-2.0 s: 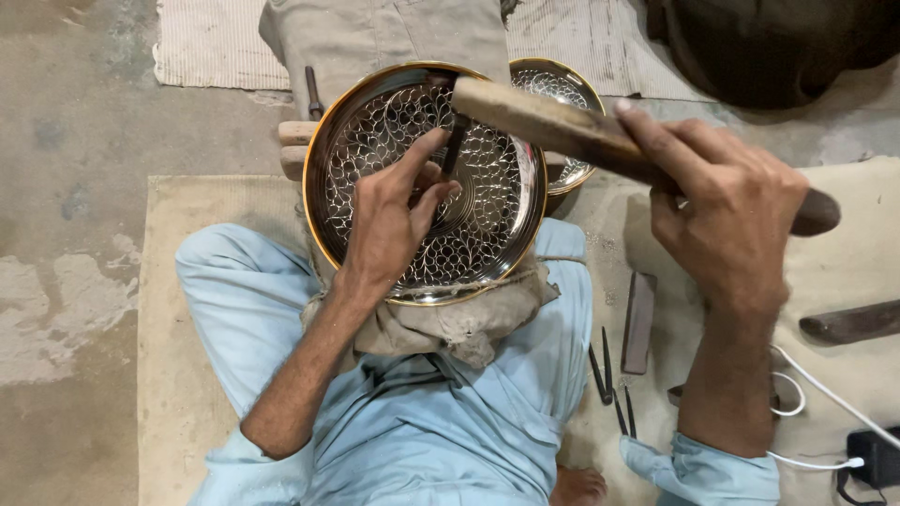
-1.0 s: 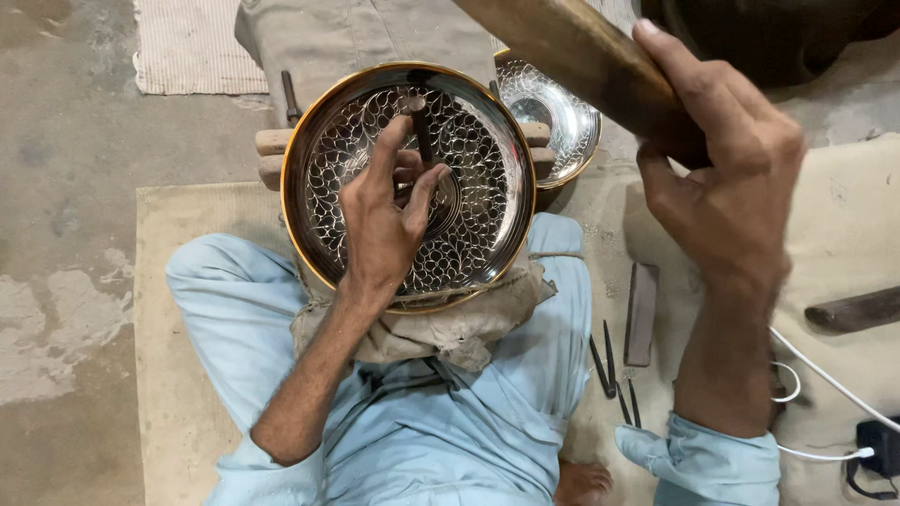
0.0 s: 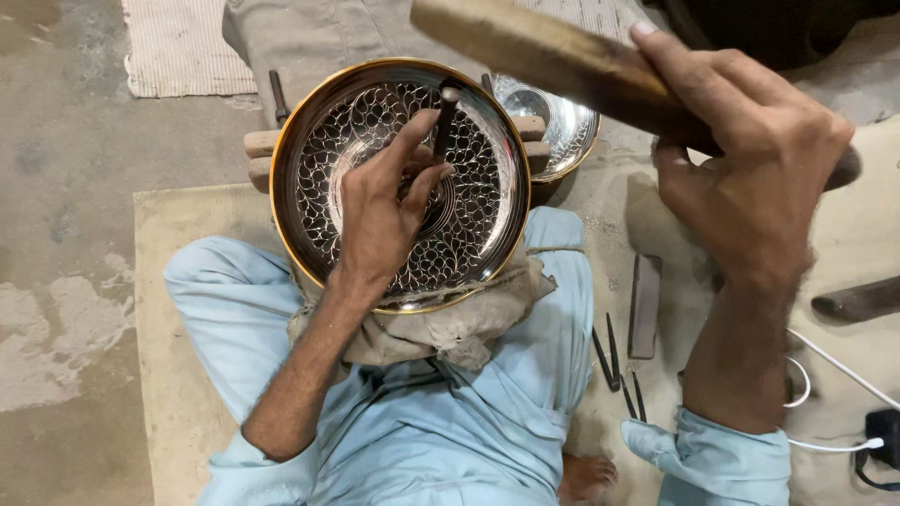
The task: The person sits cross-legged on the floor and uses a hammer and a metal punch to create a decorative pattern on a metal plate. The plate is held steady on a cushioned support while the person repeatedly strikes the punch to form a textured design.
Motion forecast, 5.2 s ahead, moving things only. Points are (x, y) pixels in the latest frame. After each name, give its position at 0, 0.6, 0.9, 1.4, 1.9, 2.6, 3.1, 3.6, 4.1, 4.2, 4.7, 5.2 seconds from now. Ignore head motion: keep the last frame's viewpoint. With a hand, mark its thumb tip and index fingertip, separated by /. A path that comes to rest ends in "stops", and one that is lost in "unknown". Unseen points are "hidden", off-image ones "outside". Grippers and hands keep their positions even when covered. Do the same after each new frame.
wooden mallet stick: (633, 90) (668, 107) (667, 175) (632, 232) (614, 231) (574, 227) (590, 196) (598, 157) (589, 169) (651, 150) (617, 175) (653, 177)
dark metal punch: (443, 131) (458, 135) (429, 126) (481, 148) (505, 188) (501, 192) (498, 160) (480, 142) (485, 151) (486, 152) (484, 152) (498, 162)
left hand: (442, 165)/(439, 113) (451, 169)/(455, 112) (441, 156)/(423, 98) (467, 183)/(486, 125) (469, 201)/(523, 172) (469, 186)/(516, 176) (466, 182)/(502, 142) (456, 171)/(477, 121) (462, 176)/(486, 131) (462, 178)/(488, 133) (465, 184)/(487, 133) (471, 192)/(503, 141)
right hand: (685, 131)/(651, 43) (657, 156)/(664, 78) (625, 218)/(658, 179) (560, 270)/(573, 264) (559, 268)/(583, 261) (574, 255)/(592, 239) (598, 227)/(616, 206) (620, 203)/(634, 169) (607, 214)/(624, 179) (594, 210)/(618, 188) (589, 223)/(623, 191) (599, 236)/(620, 206)

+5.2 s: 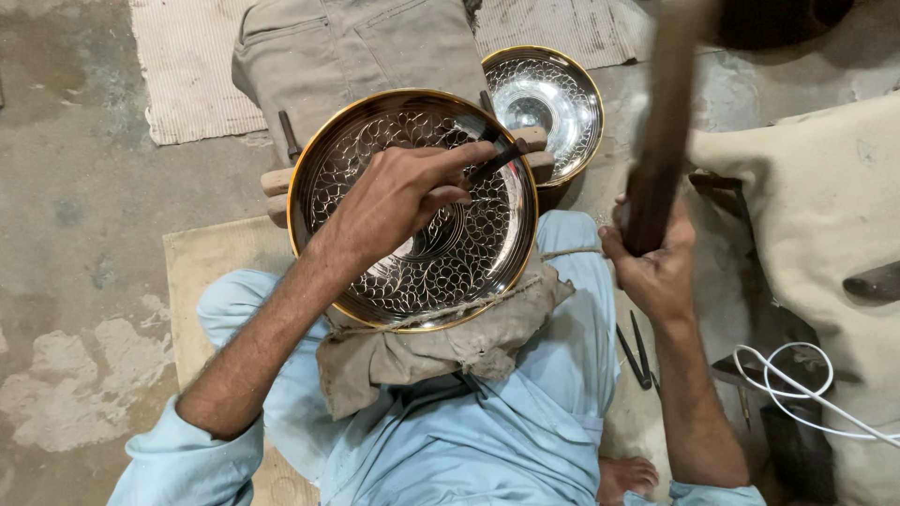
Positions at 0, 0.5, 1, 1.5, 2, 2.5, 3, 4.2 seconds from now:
wooden mallet stick: (658, 162) (649, 178) (637, 248) (654, 249) (633, 290) (642, 265) (578, 243) (591, 166)
dark metal punch: (491, 167) (496, 177) (501, 218) (504, 214) (508, 244) (501, 221) (502, 223) (482, 165)
left hand: (467, 200)/(493, 146) (472, 205)/(504, 155) (473, 218)/(513, 199) (470, 225)/(515, 192) (463, 218)/(520, 220) (456, 206)/(521, 198) (452, 204)/(517, 199) (460, 196)/(481, 149)
right hand: (606, 229)/(627, 195) (606, 229)/(626, 205) (589, 262)/(613, 251) (592, 266)/(610, 262) (583, 266)/(596, 264) (584, 266)/(600, 259) (583, 266)/(594, 253) (632, 211)/(622, 149)

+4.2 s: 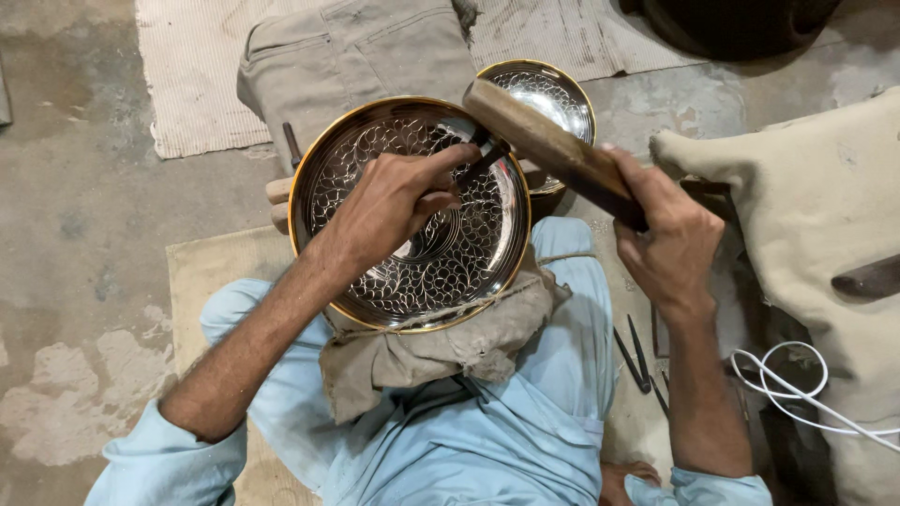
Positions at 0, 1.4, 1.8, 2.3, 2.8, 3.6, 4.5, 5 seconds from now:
wooden mallet stick: (584, 169) (626, 172) (597, 187) (612, 258) (620, 311) (648, 263) (628, 229) (593, 142)
dark metal punch: (478, 167) (473, 173) (481, 186) (498, 225) (501, 250) (499, 222) (486, 194) (461, 166)
left hand: (457, 198)/(477, 152) (458, 201)/(474, 152) (457, 211)/(488, 166) (464, 220)/(511, 204) (455, 222)/(513, 227) (468, 209)/(516, 202) (455, 209)/(491, 176) (442, 198)/(455, 147)
right hand: (624, 211)/(613, 151) (608, 221)/(621, 174) (625, 232)/(631, 191) (592, 255)/(620, 249) (587, 258)/(611, 261) (587, 258)/(606, 250) (594, 242)/(609, 224) (632, 176)/(630, 105)

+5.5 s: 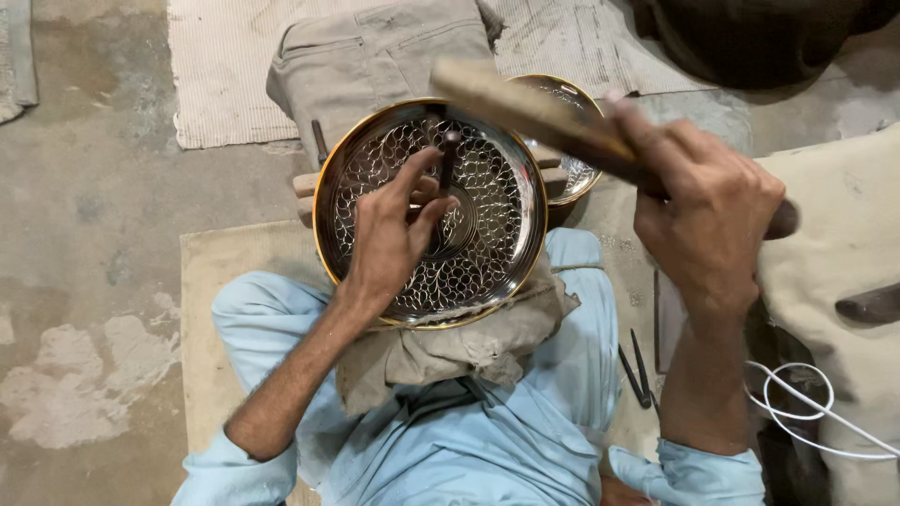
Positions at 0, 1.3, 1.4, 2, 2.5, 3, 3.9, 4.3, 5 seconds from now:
wooden mallet stick: (605, 145) (601, 165) (599, 167) (589, 180) (583, 180) (621, 189) (612, 227) (643, 264) (648, 211)
dark metal punch: (447, 166) (468, 174) (469, 175) (480, 182) (479, 178) (480, 159) (518, 199) (518, 223) (508, 174)
left hand: (451, 197)/(442, 145) (456, 202)/(469, 156) (457, 206)/(469, 154) (462, 210)/(480, 161) (456, 208)/(475, 161) (466, 193)/(477, 141) (484, 211)/(534, 177) (483, 202)/(542, 204) (478, 204)/(513, 154)
right hand: (652, 160)/(622, 100) (642, 221)/(636, 156) (642, 220)/(632, 156) (638, 212)/(618, 167) (633, 224)/(614, 175) (616, 243)/(632, 196) (598, 259)/(620, 230) (600, 263)/(619, 248) (606, 241)/(640, 204)

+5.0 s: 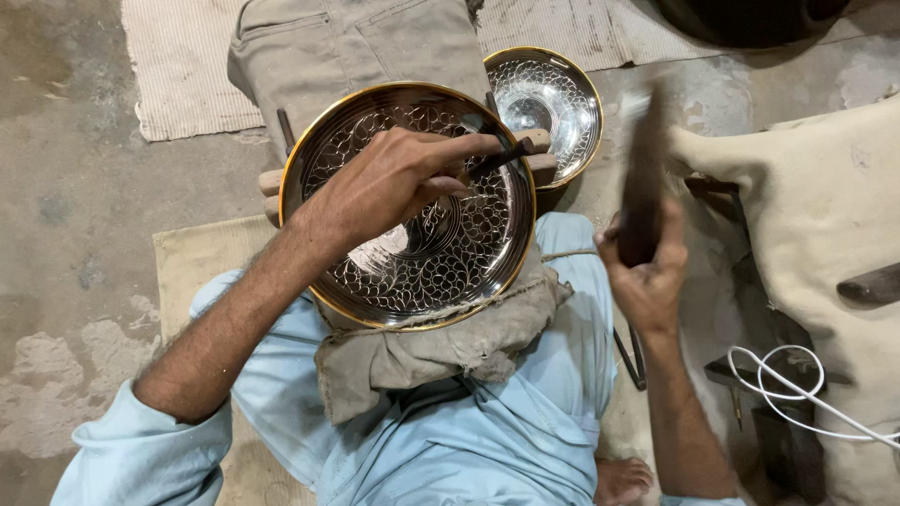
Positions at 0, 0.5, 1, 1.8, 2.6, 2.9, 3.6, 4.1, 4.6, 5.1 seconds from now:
wooden mallet stick: (643, 197) (675, 172) (617, 145) (583, 148) (567, 181) (608, 185) (582, 143) (617, 144) (564, 110) (476, 73)
dark metal punch: (495, 162) (488, 153) (383, 139) (445, 161) (458, 179) (450, 179) (419, 140) (416, 138) (365, 138) (332, 158)
left hand: (464, 195)/(500, 140) (464, 189)/(488, 133) (397, 179)/(369, 117) (426, 190)/(458, 133) (420, 190)/(472, 156) (418, 190)/(462, 152) (406, 177)/(415, 113) (405, 175)/(411, 114) (387, 165)/(349, 111) (365, 166)/(318, 142)
right hand: (599, 228)/(634, 190) (620, 216)/(653, 167) (609, 206)/(637, 144) (591, 208)/(609, 138) (594, 214)/(601, 177) (599, 210)/(624, 153) (605, 201)/(610, 129) (602, 179)/(595, 103) (600, 161)/(585, 79) (531, 103)/(478, 28)

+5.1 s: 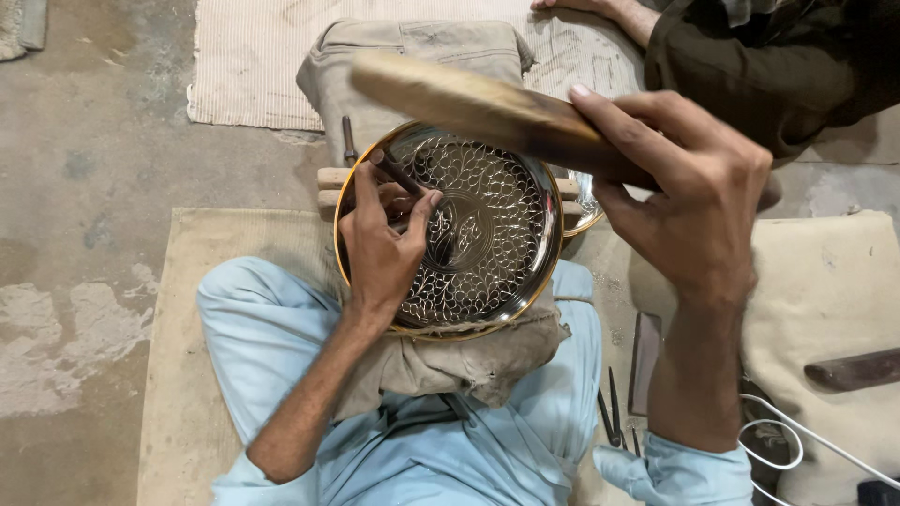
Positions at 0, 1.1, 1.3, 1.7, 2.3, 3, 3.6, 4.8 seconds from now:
wooden mallet stick: (570, 134) (568, 97) (592, 81) (582, 79) (630, 150) (640, 333) (646, 340) (624, 202)
dark metal punch: (404, 179) (413, 165) (419, 164) (430, 165) (414, 162) (201, 326) (269, 300) (471, 211)
left hand: (430, 191)/(396, 162) (433, 186)/(401, 139) (437, 189)/(409, 141) (443, 196)/(418, 142) (422, 184)/(412, 133) (244, 337)/(176, 311) (303, 319)/(250, 277) (464, 245)/(471, 186)
right hand: (602, 166)/(590, 101) (565, 90)/(527, 66) (596, 91)/(579, 46) (598, 109)/(582, 50) (636, 162)/(624, 123) (584, 345)/(604, 328) (581, 354)/(593, 350) (637, 261)/(648, 194)

